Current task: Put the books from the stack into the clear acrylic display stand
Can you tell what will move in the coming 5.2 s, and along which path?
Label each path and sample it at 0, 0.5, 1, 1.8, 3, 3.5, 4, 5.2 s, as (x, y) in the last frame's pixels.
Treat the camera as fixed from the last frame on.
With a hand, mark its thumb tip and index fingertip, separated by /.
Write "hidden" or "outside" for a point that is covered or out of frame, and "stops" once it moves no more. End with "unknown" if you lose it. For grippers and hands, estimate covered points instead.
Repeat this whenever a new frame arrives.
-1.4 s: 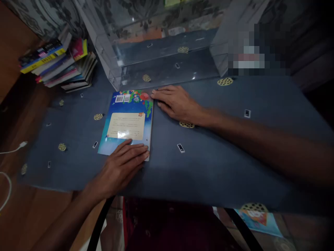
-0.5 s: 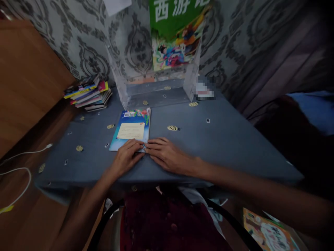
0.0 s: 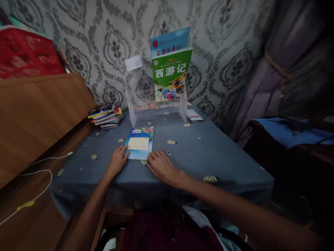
left hand: (128, 151)/(128, 146) (132, 155)/(131, 153) (136, 137)/(137, 135) (137, 136)/(138, 133) (137, 137)/(138, 133) (134, 152)/(137, 148) (129, 152)/(135, 145) (153, 132)/(157, 129)
right hand: (148, 163)/(148, 162) (157, 159)/(157, 162) (148, 148)/(145, 145) (149, 133)/(146, 130) unknown

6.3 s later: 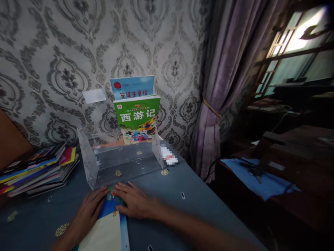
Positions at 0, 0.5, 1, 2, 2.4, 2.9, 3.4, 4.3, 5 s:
blue children's book with a carp cover: (106, 229) (109, 206) (130, 198) outside outside outside (137, 204) (136, 187) (142, 212)
left hand: (102, 202)/(109, 191) (94, 203)/(103, 192) (118, 198)/(127, 190) outside/(132, 229) outside outside unknown
right hand: (115, 211)/(112, 192) (114, 212)/(112, 192) (138, 208)/(131, 191) (158, 245)/(146, 216) outside/(150, 237) outside (163, 226)/(155, 221) (152, 202)/(153, 202) (159, 225)/(160, 233)

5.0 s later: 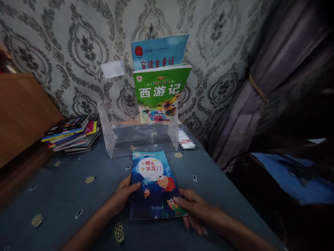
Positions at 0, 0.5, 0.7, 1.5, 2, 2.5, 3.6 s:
left hand: (144, 184)/(146, 174) (134, 173)/(134, 166) (136, 166)/(137, 159) (159, 162)/(162, 156) (163, 161)/(166, 155) (168, 185)/(175, 178) (148, 221)/(162, 204)
right hand: (169, 197)/(168, 203) (167, 199)/(170, 204) (166, 199)/(169, 204) (168, 199)/(167, 201) (172, 194)/(169, 199) (177, 178)/(168, 195) (172, 198)/(166, 196)

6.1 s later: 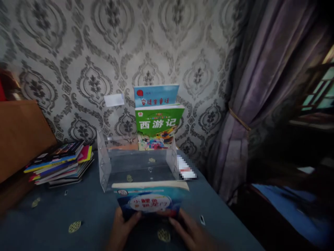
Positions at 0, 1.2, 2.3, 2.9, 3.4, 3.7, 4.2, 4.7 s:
blue children's book with a carp cover: (150, 204) (165, 128) (159, 122) (156, 129) stops
left hand: (139, 209)/(135, 204) (143, 143)/(139, 137) (142, 131)/(139, 124) (137, 132)/(134, 129) (139, 132)/(136, 132) (139, 131)/(136, 131) (138, 129)/(137, 130) (135, 131)/(136, 137)
right hand: (171, 220)/(166, 214) (176, 144)/(171, 139) (172, 133)/(172, 128) (173, 130)/(170, 125) (174, 130)/(168, 126) (174, 130)/(168, 127) (174, 132)/(169, 127) (173, 136)/(169, 129)

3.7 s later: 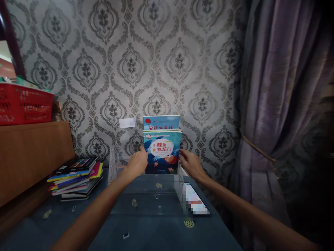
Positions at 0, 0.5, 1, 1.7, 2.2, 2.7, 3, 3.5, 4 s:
black book with colorful pictures: (74, 167) (74, 167) (74, 167) (74, 167) (74, 167) (74, 167) (73, 166) (75, 168) (73, 188)
left hand: (146, 153)/(144, 152) (145, 151)/(144, 152) (143, 153)/(143, 158) (135, 167)/(141, 160) (102, 195)/(110, 189) (86, 168)/(84, 162) (95, 167)/(89, 165) (83, 172)/(82, 170) (58, 210)/(69, 195)
right hand: (179, 155)/(174, 151) (179, 156)/(175, 151) (179, 160)/(175, 153) (180, 177)/(175, 167) (161, 234)/(155, 230) (157, 237)/(153, 236) (157, 237)/(152, 238) (156, 239)/(152, 240) (156, 239)/(150, 242)

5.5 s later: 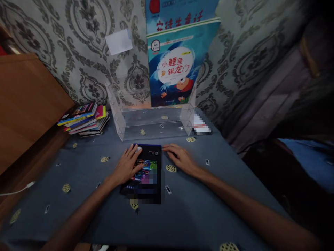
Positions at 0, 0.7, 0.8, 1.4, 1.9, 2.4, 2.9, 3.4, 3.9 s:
black book with colorful pictures: (143, 172) (148, 169) (149, 168) (150, 168) (146, 172) (149, 173) (147, 172) (135, 169) (131, 161)
left hand: (142, 163)/(142, 149) (155, 155)/(159, 147) (158, 155)/(163, 147) (158, 155)/(162, 150) (162, 163)/(158, 160) (160, 159)/(158, 162) (159, 162)/(158, 159) (135, 159)/(135, 150) (134, 153)/(133, 145)
right hand: (168, 152)/(160, 152) (170, 151)/(162, 142) (170, 151)/(162, 141) (169, 153)/(162, 140) (170, 153)/(163, 142) (174, 152)/(166, 141) (168, 158)/(160, 152) (150, 160)/(146, 150) (145, 155)/(142, 145)

